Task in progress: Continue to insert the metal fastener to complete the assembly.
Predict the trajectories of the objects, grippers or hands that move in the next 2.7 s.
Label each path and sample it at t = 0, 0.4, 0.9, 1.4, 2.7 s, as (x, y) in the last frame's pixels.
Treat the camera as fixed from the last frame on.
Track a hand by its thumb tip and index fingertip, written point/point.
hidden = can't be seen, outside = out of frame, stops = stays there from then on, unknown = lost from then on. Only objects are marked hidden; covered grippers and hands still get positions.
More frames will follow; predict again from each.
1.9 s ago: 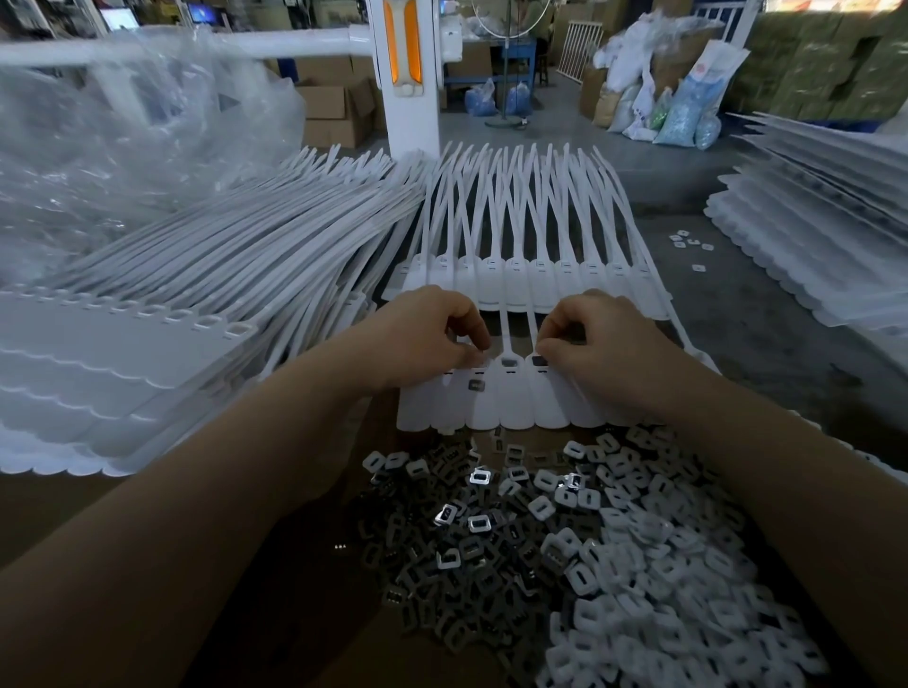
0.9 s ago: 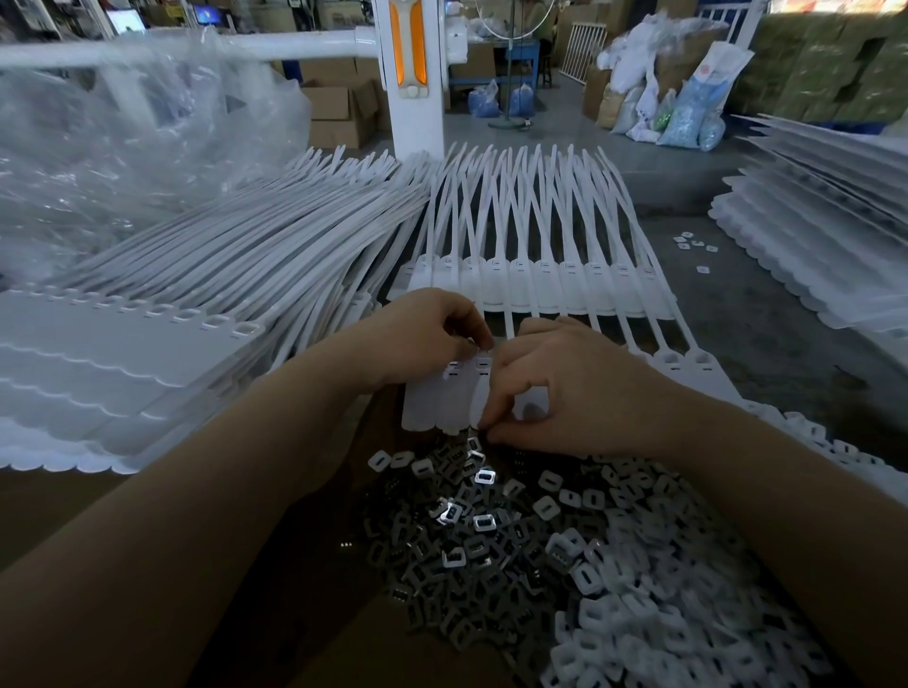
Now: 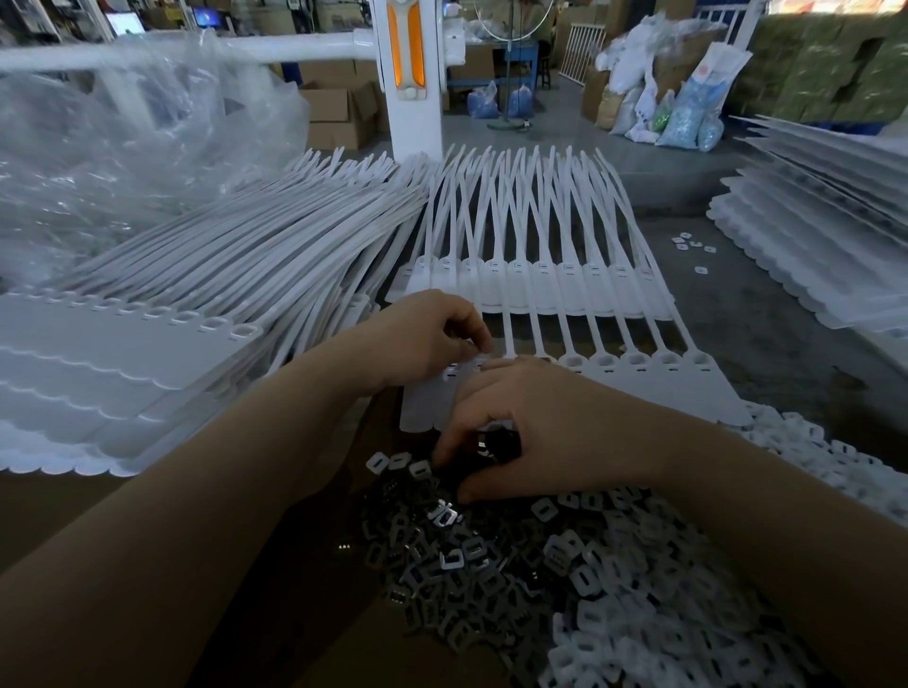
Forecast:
strip of white plastic seal tags: (575, 369) (575, 369) (575, 369) (575, 369) (546, 397)
small metal fastener: (460, 461) (451, 476) (469, 453) (513, 309) (548, 311)
left hand: (481, 344)/(492, 348) (480, 345)/(491, 350) (476, 345)/(489, 347) (503, 318)/(514, 331) (521, 403)/(506, 333)
right hand: (445, 484)/(428, 466) (450, 477)/(441, 465) (470, 451)/(469, 440) (521, 306)/(509, 299) (545, 297)/(548, 308)

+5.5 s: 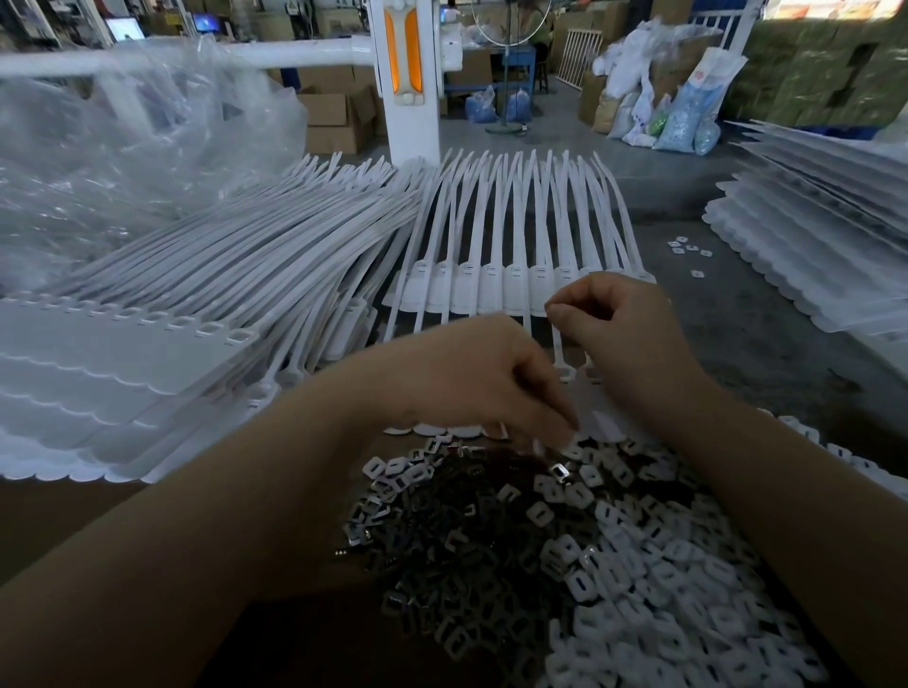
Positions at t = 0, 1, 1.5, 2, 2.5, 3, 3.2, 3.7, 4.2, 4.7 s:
strip of white plastic seal tags: (579, 400) (579, 400) (579, 400) (579, 400) (579, 400) (579, 400) (531, 405) stops
small white plastic cap: (541, 448) (502, 336) (511, 335) (527, 348) (521, 335) (534, 356) (529, 368) (528, 372) hidden hidden
left hand: (574, 441)/(579, 439) (501, 344)/(499, 323) (508, 348)/(503, 331) (517, 408)/(514, 396) (517, 337)/(516, 346) (497, 357)/(490, 359) (501, 369)/(494, 362) (500, 369)/(494, 361) (499, 354)/(535, 359) (482, 340)/(531, 364)
right hand: (552, 304)/(547, 305) (516, 332)/(513, 336) (517, 325)/(513, 327) (528, 337)/(528, 342) (519, 322)/(520, 329) (528, 340)/(536, 361) (525, 345)/(536, 365) (520, 356)/(534, 364) (535, 325)/(527, 330) (523, 339)/(517, 339)

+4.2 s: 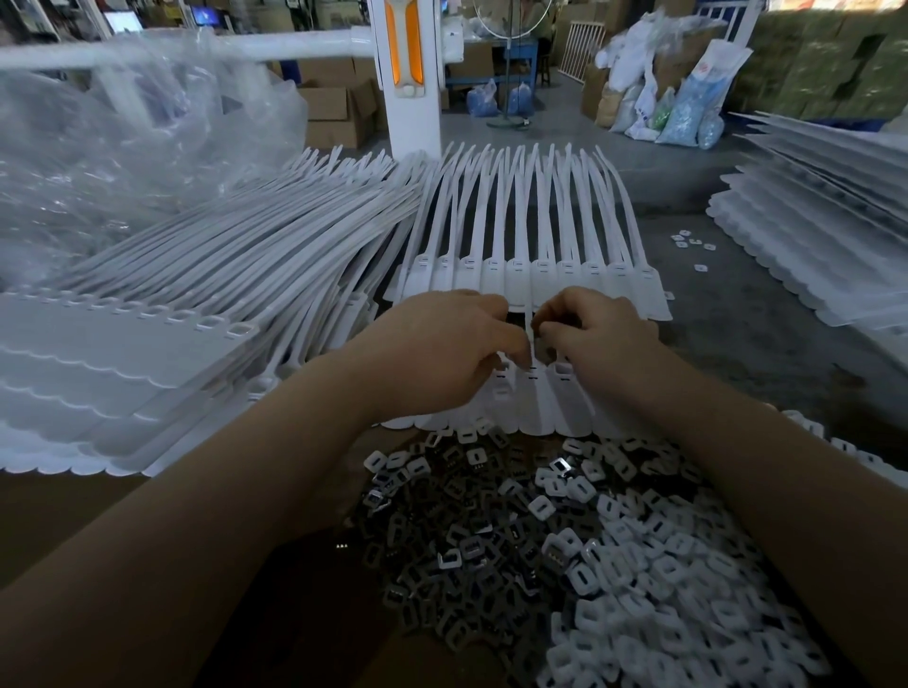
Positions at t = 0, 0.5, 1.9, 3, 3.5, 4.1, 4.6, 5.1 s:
left hand: (501, 349)/(536, 354) (484, 335)/(533, 359) (504, 350)/(503, 351) (507, 338)/(501, 351) (498, 347)/(499, 359) (504, 357)/(498, 358) (493, 354)/(512, 366) (451, 335)/(489, 350)
right hand: (537, 319)/(529, 325) (525, 333)/(519, 334) (504, 348)/(507, 337) (503, 338)/(512, 348) (509, 320)/(515, 329) (504, 319)/(514, 327) (509, 313)/(517, 319) (482, 398)/(476, 392)

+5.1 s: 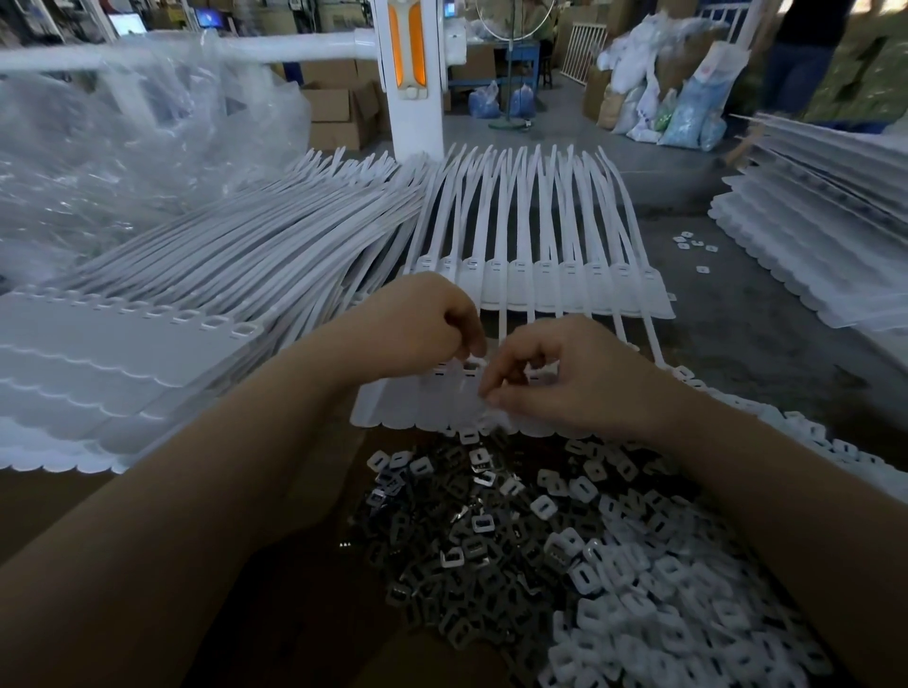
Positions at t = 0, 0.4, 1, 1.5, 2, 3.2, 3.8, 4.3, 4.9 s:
small white plastic cap: (487, 406) (484, 403) (491, 355) (494, 342) (496, 338) hidden hidden hidden hidden
left hand: (454, 337)/(491, 351) (452, 330)/(488, 338) (488, 354)/(490, 360) (488, 348)/(487, 352) (496, 331)/(491, 337) (474, 353)/(482, 356) (465, 353)/(470, 366) (477, 362)/(469, 357) (461, 348)/(445, 332)
right hand: (484, 399)/(478, 393) (479, 399)/(474, 393) (496, 358)/(498, 346) (503, 339)/(504, 339) (504, 333)/(506, 338) (508, 331)/(510, 325) (509, 327)/(508, 324) (511, 323)/(508, 322) (579, 284)/(557, 286)

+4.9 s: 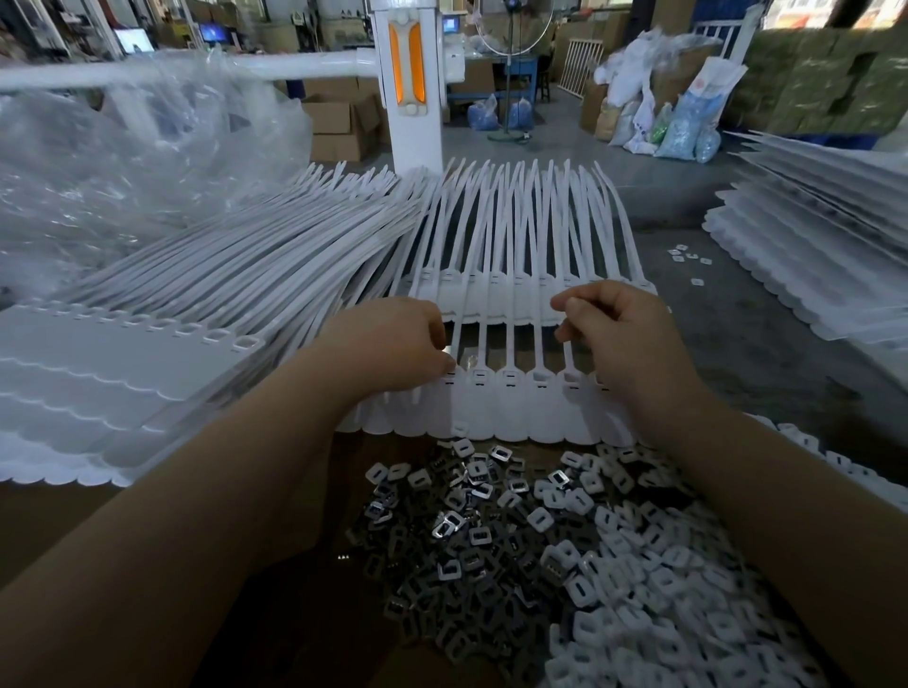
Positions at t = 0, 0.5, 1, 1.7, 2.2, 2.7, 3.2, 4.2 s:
small metal fastener: hidden hidden hidden (517, 341) (510, 323) (526, 324) (543, 348) (538, 375)
left hand: (459, 358)/(443, 342) (543, 478)/(553, 471) (524, 496)/(526, 476) (504, 343)/(510, 339) (508, 335)/(501, 319) (513, 322)/(516, 335) (522, 379)/(508, 358) (514, 375)/(500, 356)
right hand: (575, 296)/(553, 298) (575, 296)/(552, 298) (574, 298)/(551, 302) (523, 329)/(512, 331) (522, 326)/(519, 331) (538, 313)/(525, 326) (536, 338)/(543, 353) (531, 359)/(542, 364)

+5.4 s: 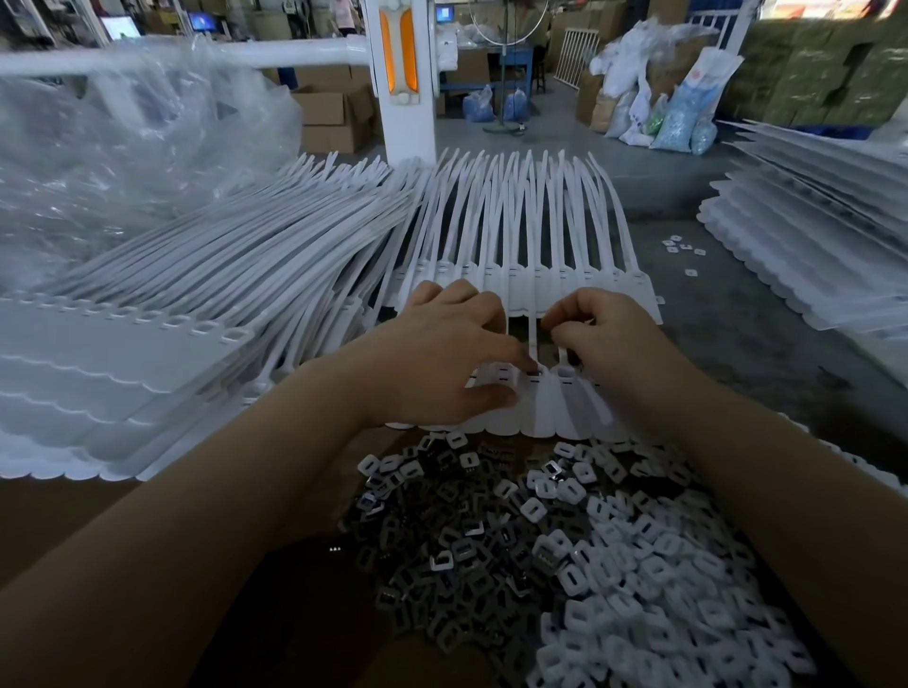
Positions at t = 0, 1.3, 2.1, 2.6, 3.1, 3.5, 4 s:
strip of white plastic seal tags: (543, 403) (501, 370) stops
small metal fastener: hidden hidden hidden hidden (503, 390) (504, 391) (536, 391)
left hand: (523, 394)/(542, 361) (497, 351)/(495, 361) (492, 345)/(486, 355) (496, 348)/(490, 357) (492, 347)/(483, 356) (518, 386)/(513, 370) (528, 383)/(532, 381)
right hand: (554, 327)/(535, 325) (499, 362)/(496, 336) (464, 495)/(449, 479) (464, 487)/(458, 480) (505, 368)/(499, 371) (580, 277)/(563, 277) (618, 274)/(600, 269)

